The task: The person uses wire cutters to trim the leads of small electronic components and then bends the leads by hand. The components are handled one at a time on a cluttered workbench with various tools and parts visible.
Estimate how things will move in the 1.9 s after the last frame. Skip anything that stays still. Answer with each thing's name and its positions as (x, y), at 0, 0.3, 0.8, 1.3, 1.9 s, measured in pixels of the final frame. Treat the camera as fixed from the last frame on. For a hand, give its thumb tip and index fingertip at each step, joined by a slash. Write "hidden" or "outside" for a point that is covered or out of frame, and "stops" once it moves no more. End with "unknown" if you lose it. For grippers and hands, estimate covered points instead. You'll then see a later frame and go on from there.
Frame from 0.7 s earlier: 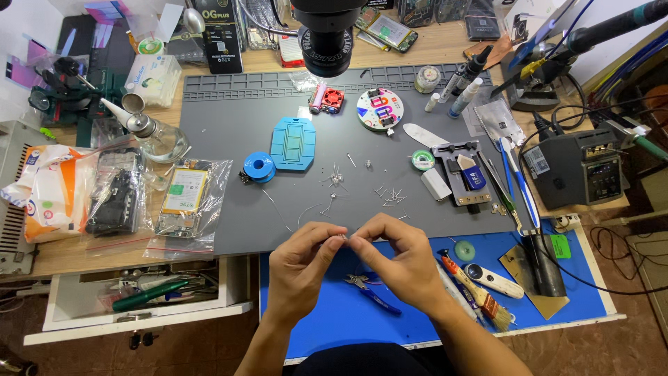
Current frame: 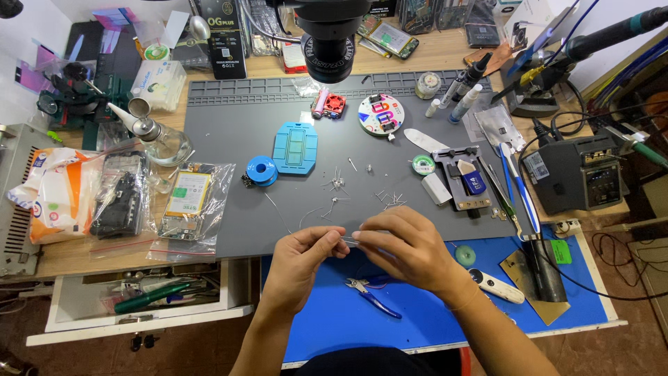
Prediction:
left hand: (335, 236)/(345, 232) (341, 238)/(347, 232) (340, 234)/(344, 226) (341, 236)/(345, 227) (347, 244)/(352, 231)

